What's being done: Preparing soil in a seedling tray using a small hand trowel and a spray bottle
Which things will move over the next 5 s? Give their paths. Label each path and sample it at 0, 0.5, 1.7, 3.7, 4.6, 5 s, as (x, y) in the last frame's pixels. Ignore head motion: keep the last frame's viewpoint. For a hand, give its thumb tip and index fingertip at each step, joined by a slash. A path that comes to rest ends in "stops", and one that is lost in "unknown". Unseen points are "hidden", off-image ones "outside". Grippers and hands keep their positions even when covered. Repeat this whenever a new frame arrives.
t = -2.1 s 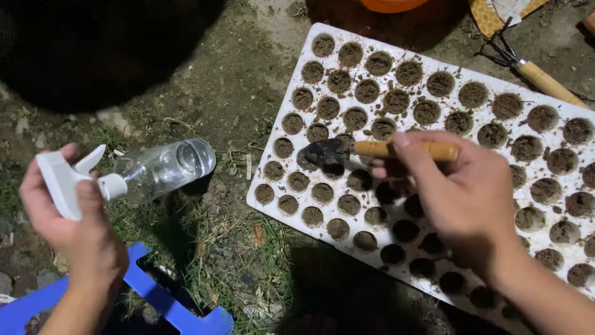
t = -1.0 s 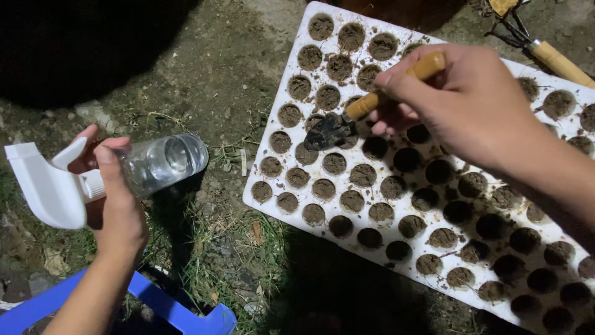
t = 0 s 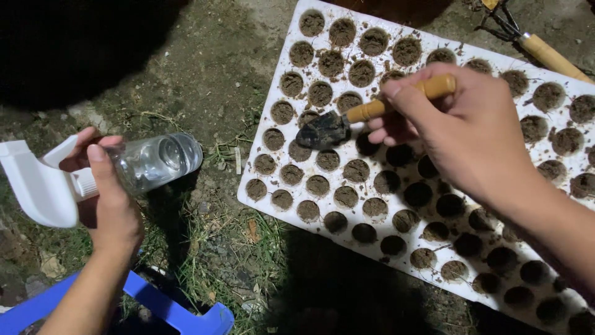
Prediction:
small hand trowel with wooden handle: (370, 110) (381, 130) (344, 193) hidden (399, 156) (383, 124)
clear spray bottle with white trigger head: (121, 173) (120, 172) (122, 169) (274, 251) (162, 204) (159, 206)
left hand: (95, 145)/(90, 134) (93, 146)/(91, 134) (97, 142)/(92, 131) (330, 197)/(304, 214) (134, 173)/(138, 156) (129, 183)/(136, 163)
right hand: (389, 90)/(384, 103) (403, 117)/(393, 120) (374, 237)/(351, 199) unknown

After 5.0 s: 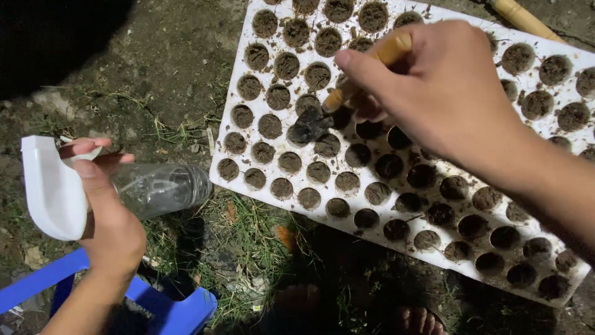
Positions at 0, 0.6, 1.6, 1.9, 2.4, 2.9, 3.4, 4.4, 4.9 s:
small hand trowel with wooden handle: (342, 93) (365, 91) (330, 176) (319, 176) (360, 145) (309, 174) (339, 108) (322, 108) (323, 108)
left hand: (82, 165)/(93, 146) (90, 161)/(98, 142) (91, 157)/(97, 139) (91, 155)/(94, 139) (88, 153)/(93, 140) (90, 154)/(94, 138) (86, 150)/(91, 136) (99, 145)/(99, 130) (100, 145)/(100, 131)
right hand: (340, 60)/(352, 99) (368, 64)/(374, 83) (338, 201)/(331, 181) (344, 216)/(320, 184) (372, 168)/(364, 151) (313, 214)/(307, 183) (335, 112)/(351, 99) (297, 140)/(312, 115) (301, 140)/(317, 114)

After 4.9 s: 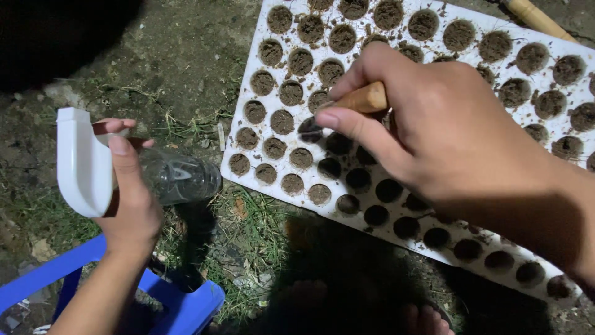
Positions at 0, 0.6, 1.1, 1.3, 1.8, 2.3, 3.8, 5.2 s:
small hand trowel with wooden handle: (346, 103) (354, 109) (368, 85) (358, 96) (362, 117) (339, 181) (394, 189) (438, 136)
clear spray bottle with white trigger head: (144, 173) (145, 172) (146, 172) (146, 173) (144, 170) (154, 169) (251, 211) (262, 218)
left hand: (119, 137)/(117, 123) (120, 137)/(121, 123) (118, 137)/(120, 123) (119, 136)/(119, 122) (120, 135)/(118, 120) (138, 138)/(136, 121) (293, 195)/(281, 180) (299, 202)/(304, 178)
right hand: (323, 135)/(338, 110) (334, 119)/(343, 104) (337, 90)/(351, 89) (328, 105)/(349, 99) (332, 125)/(346, 121) (352, 220)/(343, 198) (404, 238)/(404, 197) (464, 120)/(457, 123)

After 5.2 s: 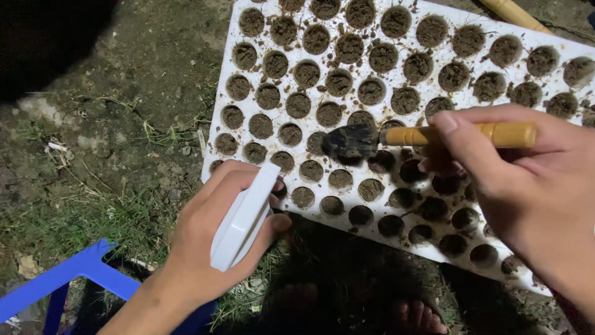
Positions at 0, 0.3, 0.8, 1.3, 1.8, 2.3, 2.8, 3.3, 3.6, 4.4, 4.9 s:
small hand trowel with wooden handle: (414, 137) (395, 139) (386, 134) (393, 136) (379, 144) (407, 132) (345, 201) (354, 200) (388, 194) (448, 186) (394, 198)
clear spray bottle with white trigger head: (238, 231) (238, 231) (235, 228) (235, 227) (233, 228) (232, 227) (235, 229) (235, 230) (243, 239) (282, 234) (278, 242)
left hand: (276, 211)/(280, 187) (277, 216)/(279, 186) (276, 217)/(279, 186) (278, 217)/(281, 187) (277, 217)/(280, 186) (274, 216)/(279, 189) (276, 217)/(280, 188) (277, 219)/(281, 190) (281, 227)/(280, 199) (314, 234)/(289, 221) (304, 247)/(297, 204)
right hand: (438, 121)/(432, 124) (415, 130)/(417, 128) (405, 123)/(404, 125) (416, 122)/(417, 126) (397, 138)/(400, 133) (428, 126)/(431, 122) (347, 254)/(347, 209) (354, 238)/(361, 203) (405, 239)/(392, 186) (486, 214)/(480, 193) (406, 239)/(407, 215)

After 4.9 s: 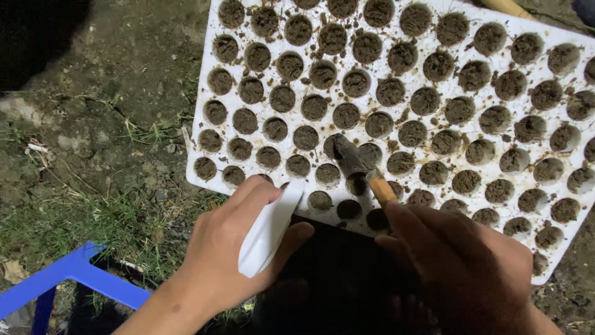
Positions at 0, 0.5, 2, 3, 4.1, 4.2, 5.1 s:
small hand trowel with wooden handle: (382, 191) (376, 200) (417, 161) (404, 168) (376, 190) (382, 181) (374, 188)
left hand: (293, 243)/(285, 199) (286, 246)/(285, 203) (288, 246)/(284, 202) (292, 243)/(284, 200) (280, 248)/(284, 197) (282, 246)/(283, 197) (286, 247)/(283, 198)
right hand: (395, 231)/(395, 207) (387, 232)/(393, 206) (448, 176)/(449, 164) (418, 183)/(419, 172) (391, 242)/(384, 210) (390, 227)/(389, 202) (392, 242)/(387, 210)

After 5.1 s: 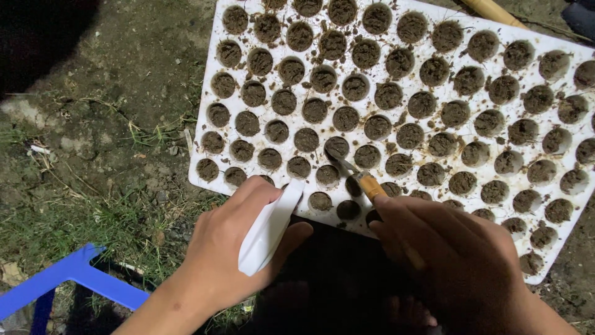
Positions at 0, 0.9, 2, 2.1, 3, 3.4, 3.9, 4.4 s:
small hand trowel with wooden handle: (373, 189) (381, 179) (376, 185) (378, 187) (493, 174) (435, 195) (431, 200) (427, 202)
clear spray bottle with white trigger head: (266, 237) (266, 238) (266, 239) (266, 239) (305, 248) (299, 249) stops
left hand: (287, 248)/(284, 199) (295, 241)/(286, 202) (284, 249)/(286, 200) (284, 247)/(287, 200) (343, 252)/(314, 223) (337, 252)/(313, 222) (334, 259)/(309, 224) (331, 257)/(310, 222)
right hand: (391, 241)/(386, 210) (404, 231)/(402, 205) (411, 245)/(400, 207) (399, 232)/(398, 199) (526, 189)/(513, 170) (457, 237)/(455, 201) (449, 231)/(449, 202) (440, 230)/(439, 210)

